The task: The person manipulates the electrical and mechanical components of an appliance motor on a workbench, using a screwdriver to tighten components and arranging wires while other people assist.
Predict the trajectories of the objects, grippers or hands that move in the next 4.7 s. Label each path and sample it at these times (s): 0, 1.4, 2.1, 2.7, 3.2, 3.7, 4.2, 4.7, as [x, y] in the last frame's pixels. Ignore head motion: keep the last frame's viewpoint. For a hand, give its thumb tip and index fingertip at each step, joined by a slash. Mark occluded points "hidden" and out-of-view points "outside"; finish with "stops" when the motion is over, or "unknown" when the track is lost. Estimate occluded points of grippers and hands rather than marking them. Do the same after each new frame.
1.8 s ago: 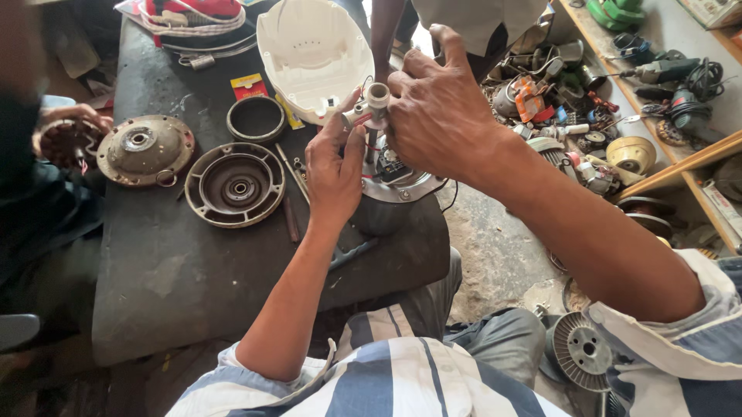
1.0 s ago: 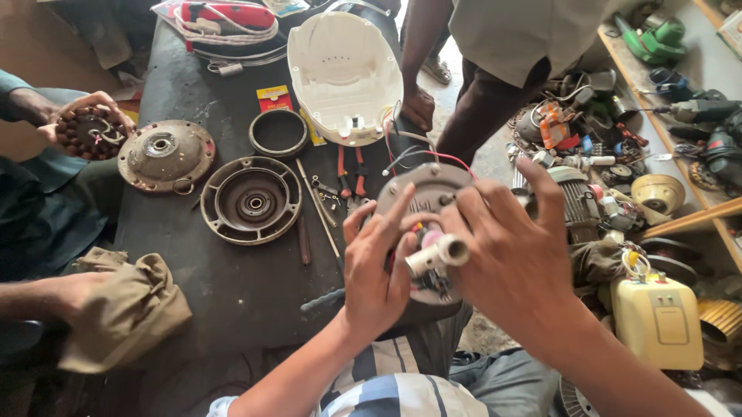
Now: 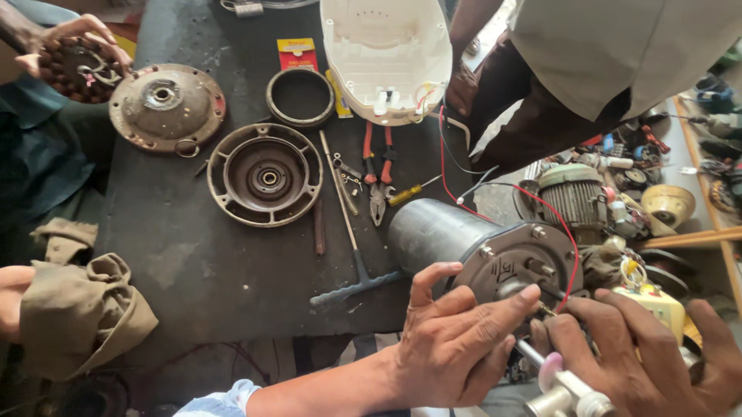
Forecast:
steel heater tank with pipes and wiring: [487, 257] [534, 310] [526, 290] [519, 290] stops
yellow-handled screwdriver: [413, 191] hidden outside [618, 279] [615, 272] [611, 278] stops
left hand: [505, 335]/[529, 288] [505, 290]/[516, 222] [483, 250]/[500, 180] [483, 244]/[492, 173] [480, 243]/[492, 173] [484, 242]/[491, 173] [482, 243]/[491, 173] [488, 243]/[492, 173]
right hand: [551, 336]/[577, 315] [508, 215]/[504, 205] outside [607, 264]/[672, 217] [615, 253]/[671, 212] [613, 256]/[661, 220] [615, 257]/[666, 224] [588, 261]/[636, 207]

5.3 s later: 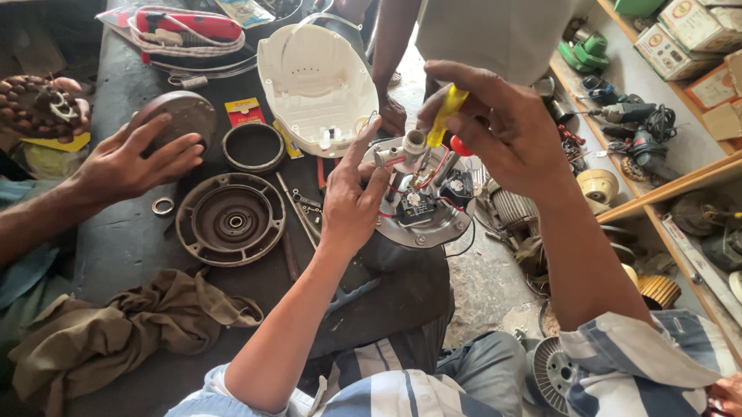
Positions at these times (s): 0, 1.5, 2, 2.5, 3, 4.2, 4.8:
yellow-handled screwdriver: [437, 134] [427, 140] [424, 137] [422, 130] [432, 128] [436, 125] [429, 123]
left hand: [385, 173]/[373, 117] [385, 172]/[364, 122] [383, 170]/[364, 121] [386, 172]/[367, 119] [387, 172]/[365, 116] [385, 172]/[361, 118] [383, 185]/[360, 110]
right hand: [442, 118]/[432, 70] [430, 125]/[409, 82] [422, 124]/[408, 81] [412, 116]/[408, 75] [423, 113]/[430, 77] [436, 102]/[445, 70] [427, 120]/[427, 88]

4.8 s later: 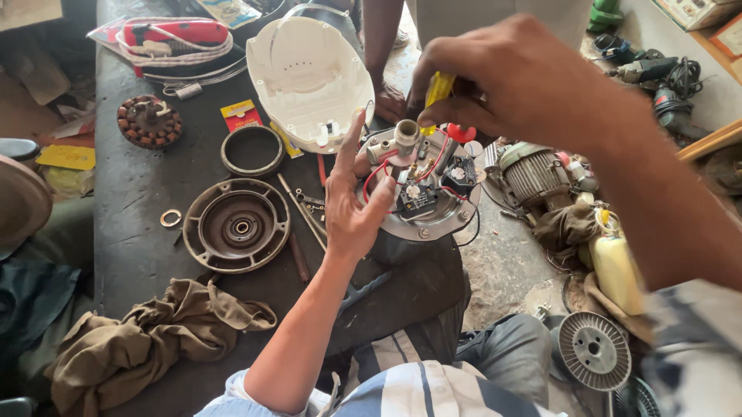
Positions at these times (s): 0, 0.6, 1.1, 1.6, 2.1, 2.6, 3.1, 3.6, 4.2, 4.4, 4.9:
yellow-handled screwdriver: [430, 119] [413, 110] [414, 117] [415, 123] [421, 135] [414, 113] [418, 121] [421, 126] [422, 133] [422, 135] [423, 141]
left hand: [388, 185]/[357, 110] [370, 177]/[343, 113] [375, 179]/[355, 110] [374, 179]/[348, 106] [382, 171]/[346, 108] [381, 171]/[344, 107] [379, 170]/[341, 107] [379, 172]/[341, 109] [384, 172]/[346, 110] stops
right hand: [428, 116]/[425, 82] [414, 126]/[416, 105] [414, 121]/[439, 105] [419, 130]/[441, 109] [419, 147]/[435, 113] [415, 115]/[409, 107] [427, 138]/[420, 113] [430, 139]/[463, 114] [402, 135]/[432, 115] [418, 139]/[452, 114] [421, 135]/[420, 125]

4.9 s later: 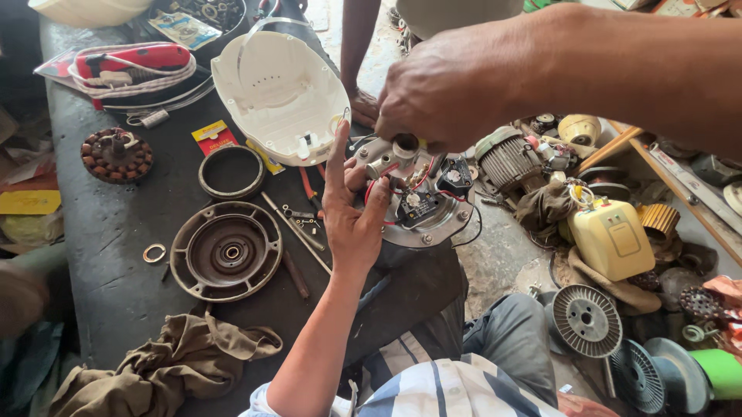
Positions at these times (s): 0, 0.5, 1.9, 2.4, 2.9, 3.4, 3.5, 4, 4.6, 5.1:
yellow-handled screwdriver: [422, 146] [417, 133] hidden hidden hidden [427, 127] [430, 129] [425, 129] stops
right hand: [420, 140]/[417, 131] [432, 123]/[435, 122] [418, 126]/[423, 123] [424, 125]/[433, 123] [428, 140]/[442, 118] [437, 128]/[424, 117] [448, 143]/[435, 121] [432, 141]/[415, 114] [423, 148]/[420, 117] [434, 137]/[411, 121]

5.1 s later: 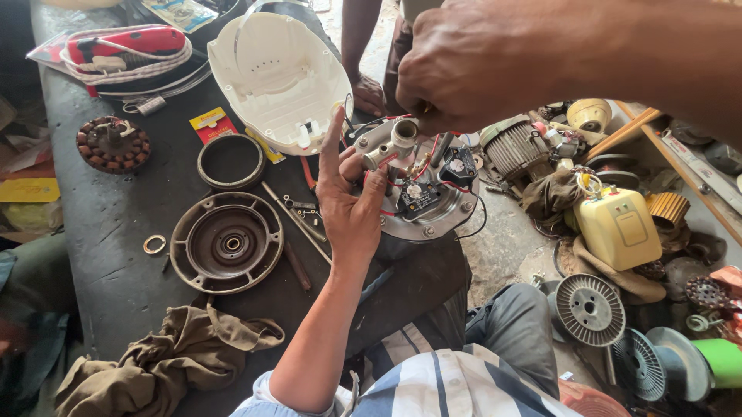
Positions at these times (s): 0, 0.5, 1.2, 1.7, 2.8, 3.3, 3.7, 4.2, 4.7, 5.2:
yellow-handled screwdriver: [424, 118] [427, 123] [430, 129] [428, 132] hidden [431, 131] [412, 114] [388, 93] hidden hidden
left hand: [382, 165]/[335, 109] [385, 166]/[339, 105] [387, 166]/[339, 112] [385, 169]/[341, 111] [386, 165]/[342, 106] [388, 165]/[344, 110] [384, 161]/[343, 107] [388, 162]/[344, 110] [387, 161]/[345, 109] [389, 160]/[353, 108]
right hand: [440, 126]/[416, 109] [435, 126]/[419, 119] [444, 145]/[427, 127] [439, 141]/[435, 117] [436, 133]/[430, 106] [443, 138]/[422, 120] [423, 135]/[450, 112] [425, 112]/[404, 109] [405, 167]/[424, 132] [413, 156]/[424, 117]

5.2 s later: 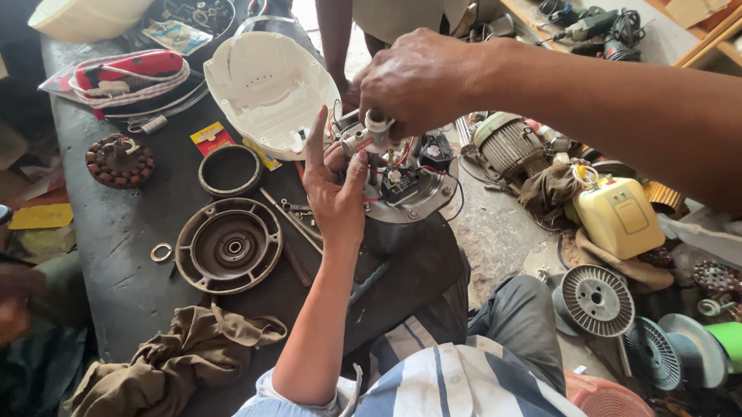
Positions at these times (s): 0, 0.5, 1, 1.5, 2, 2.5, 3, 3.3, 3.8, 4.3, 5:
steel heater tank with pipes and wiring: [399, 186] [400, 189] [409, 187] [414, 200] [410, 200] [404, 199] [417, 200] [433, 203] [451, 227] [444, 213] [447, 199]
yellow-handled screwdriver: hidden hidden hidden hidden hidden hidden hidden [528, 234] [472, 154] [507, 153] [447, 132]
left hand: [363, 155]/[325, 109] [365, 148]/[330, 104] [358, 151]/[337, 112] [343, 161]/[348, 137] [365, 163]/[353, 136] [377, 151]/[363, 115] [412, 156]/[418, 101] [423, 160]/[432, 104] [444, 197]/[452, 136] [434, 179]/[430, 119] [438, 174]/[436, 123]
right hand: [385, 149]/[394, 113] [482, 146]/[492, 133] [561, 321]/[559, 315] [522, 319]/[516, 314] [506, 321]/[502, 315] [499, 310]/[496, 305] [509, 307]/[509, 303] [508, 236]/[504, 228] [460, 162]/[441, 150] [495, 163]/[493, 139] [443, 145]/[416, 114]

